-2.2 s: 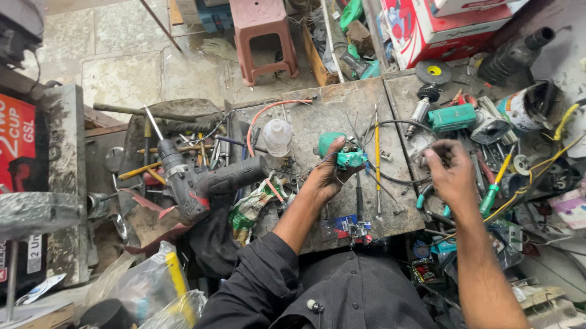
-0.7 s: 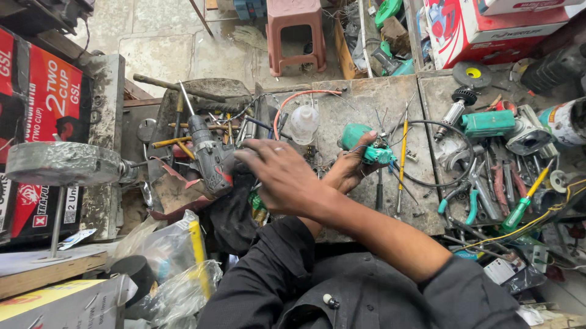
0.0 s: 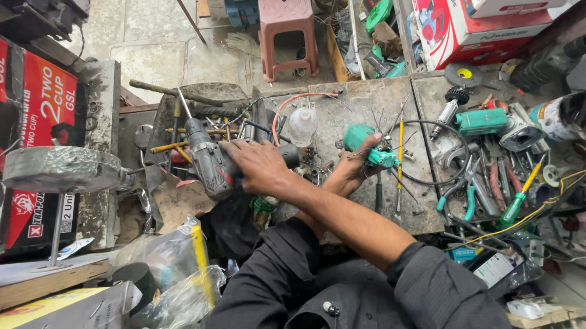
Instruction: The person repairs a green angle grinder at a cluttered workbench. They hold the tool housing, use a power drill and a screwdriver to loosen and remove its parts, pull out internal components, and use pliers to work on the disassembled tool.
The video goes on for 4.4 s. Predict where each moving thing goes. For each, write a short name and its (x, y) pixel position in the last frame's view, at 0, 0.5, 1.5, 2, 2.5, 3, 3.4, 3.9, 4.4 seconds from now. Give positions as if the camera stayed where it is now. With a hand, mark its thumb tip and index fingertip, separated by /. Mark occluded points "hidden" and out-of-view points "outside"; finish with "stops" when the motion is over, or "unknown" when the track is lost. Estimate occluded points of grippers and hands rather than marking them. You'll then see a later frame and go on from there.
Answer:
green angle grinder housing: (368, 144) (351, 147) (378, 145) (381, 143) (380, 142) (377, 139) (379, 136) (384, 132) (386, 126)
gray cordless power drill: (209, 163) (410, 195) (509, 285) (516, 281) (514, 280) (497, 278) (500, 275) (501, 274) (485, 277)
left hand: (367, 139)/(369, 143) (377, 147)/(379, 143) (393, 149)/(365, 141) (397, 148)/(366, 139) (398, 149)/(363, 137) (394, 143)/(360, 135) (396, 142)/(362, 130) (401, 139)/(367, 128) (397, 130)/(369, 120)
right hand: (244, 179)/(221, 138) (388, 250)/(384, 195) (507, 312)/(514, 279) (513, 317)/(518, 274) (510, 313)/(516, 272) (492, 307)/(506, 267) (489, 303)/(511, 265) (488, 300)/(505, 263) (505, 289)/(502, 248)

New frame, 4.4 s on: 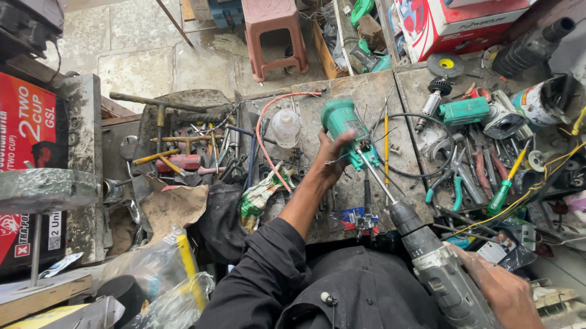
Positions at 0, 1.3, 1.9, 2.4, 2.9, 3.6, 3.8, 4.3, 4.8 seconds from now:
green angle grinder housing: (346, 129) (341, 143) (350, 141) (355, 143) (355, 148) (365, 156) (366, 156) (362, 152) (361, 155)
gray cordless power drill: (441, 272) (445, 270) (449, 204) (415, 170) (412, 173) (430, 159) stops
left hand: (353, 133)/(333, 123) (344, 128)/(341, 132) (342, 124)/(361, 137) (349, 125)/(364, 137) (347, 129)/(367, 142) (366, 137)/(364, 139) (370, 138)/(362, 138) (372, 141)/(348, 136) (362, 134)/(364, 136)
right hand: (462, 283)/(458, 243) (457, 290)/(452, 244) (436, 232)/(458, 195) (432, 191)/(429, 158) (426, 198)/(425, 161) (380, 184)/(384, 165) (381, 183)/(382, 162) (378, 184)/(375, 157) (379, 178)/(380, 158)

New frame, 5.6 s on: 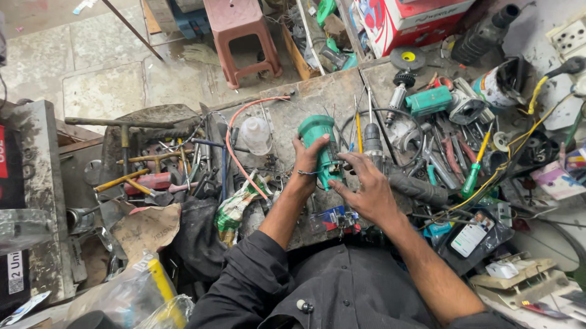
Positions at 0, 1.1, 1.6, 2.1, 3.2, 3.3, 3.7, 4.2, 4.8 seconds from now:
green angle grinder housing: (321, 151) (318, 146) (317, 146) (337, 161) (336, 169) (335, 168) (298, 151) (302, 150) (292, 146)
gray cordless power drill: (377, 159) (377, 159) (377, 159) (377, 159) (377, 159) (377, 159) (377, 159) (344, 171) (376, 214)
left hand: (325, 137)/(307, 130) (321, 142)/(318, 130) (312, 138)/(324, 133) (347, 175)/(331, 139) (344, 182)/(331, 145) (343, 182)/(330, 144) (285, 135)/(299, 131) (303, 134)/(309, 136) (287, 130)/(300, 134)
right hand: (331, 184)/(342, 154) (328, 182)/(339, 149) (333, 181)/(337, 152) (333, 174)/(337, 153) (328, 175)/(336, 150) (328, 176)/(335, 151) (369, 173)/(372, 146) (379, 188)/(374, 153) (393, 228)/(400, 203)

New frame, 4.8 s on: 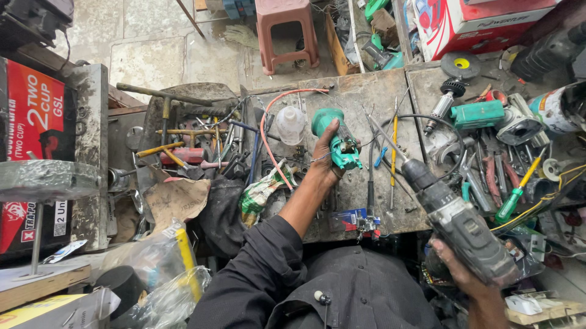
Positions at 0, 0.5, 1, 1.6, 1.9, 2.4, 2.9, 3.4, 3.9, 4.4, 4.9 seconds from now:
green angle grinder housing: (336, 139) (329, 139) (329, 141) (328, 138) (332, 138) (344, 136) (349, 140) (352, 142) (359, 140) (356, 141) (359, 136)
gray cordless power drill: (456, 224) (440, 262) (424, 267) (431, 265) (444, 263) (417, 175) (422, 142) stops
left hand: (335, 121)/(346, 128) (329, 125)/(340, 131) (332, 128)/(339, 133) (332, 128)/(336, 130) (330, 122)/(343, 131) (337, 121)/(355, 131) (347, 124)/(360, 134) (354, 130)/(360, 136) (367, 134)/(367, 137) stops
right hand: (439, 243)/(452, 217) (426, 281)/(448, 241) (414, 283)/(432, 244) (410, 281)/(430, 243) (429, 290)/(443, 251) (415, 205)/(430, 161) (411, 172)/(414, 149) (369, 166)/(369, 148) (380, 157)/(383, 144) (378, 153)/(383, 143) (382, 149)/(385, 140)

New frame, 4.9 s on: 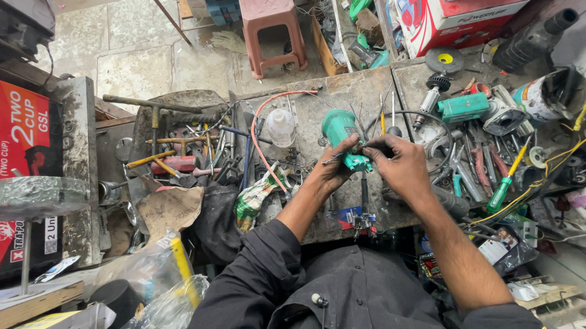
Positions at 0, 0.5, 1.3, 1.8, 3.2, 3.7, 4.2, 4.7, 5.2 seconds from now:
green angle grinder housing: (345, 139) (346, 133) (345, 128) (356, 130) stops
gray cordless power drill: (394, 135) (394, 135) (394, 135) (394, 135) (394, 135) (394, 135) (405, 162) (504, 126) (479, 103)
left hand: (354, 137)/(356, 138) (355, 135)/(358, 133) (352, 127)/(358, 128) (358, 133)/(366, 129) (355, 146)/(356, 124) (352, 148)/(351, 129) (360, 146)/(350, 128) stops
right hand: (368, 151)/(370, 142) (369, 141)/(373, 134) (385, 130)/(386, 124) (369, 163)/(391, 135) (370, 143)/(357, 112) (393, 145)/(395, 106) (420, 184)/(420, 145) (488, 177)/(505, 150) (491, 164)/(485, 128)

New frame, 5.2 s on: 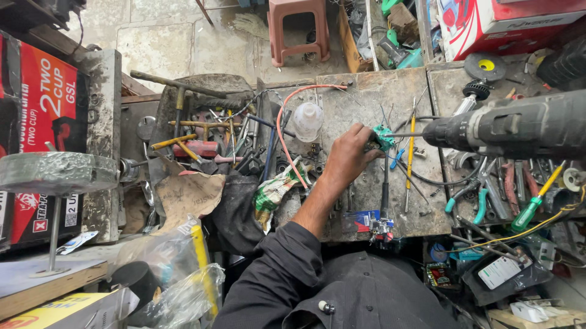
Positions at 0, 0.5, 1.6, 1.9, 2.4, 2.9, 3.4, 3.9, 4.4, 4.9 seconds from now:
green angle grinder housing: (381, 139) (383, 138) (388, 138) (389, 138) (392, 140) (393, 141) (393, 145) (396, 147) (404, 144) (424, 144)
gray cordless power drill: (513, 128) (511, 128) (481, 124) (489, 108) (496, 107) (506, 116) outside (470, 173) (443, 174) (458, 178)
left hand: (382, 155)/(372, 134) (384, 155)/(373, 138) (388, 156)/(377, 141) (390, 157)/(378, 139) (393, 156)/(381, 142) (393, 158)/(381, 144) (394, 160)/(381, 145) (400, 168)/(385, 125) (402, 158)/(401, 130) (418, 169)/(418, 136)
right hand: (516, 191)/(514, 153) (534, 177)/(510, 135) (534, 158)/(469, 121) (534, 146)/(455, 113) (538, 147)/(462, 106) (546, 150)/(468, 113) (577, 206)/(530, 131) (464, 202)/(485, 157) (454, 206)/(459, 161) (445, 179)/(453, 159)

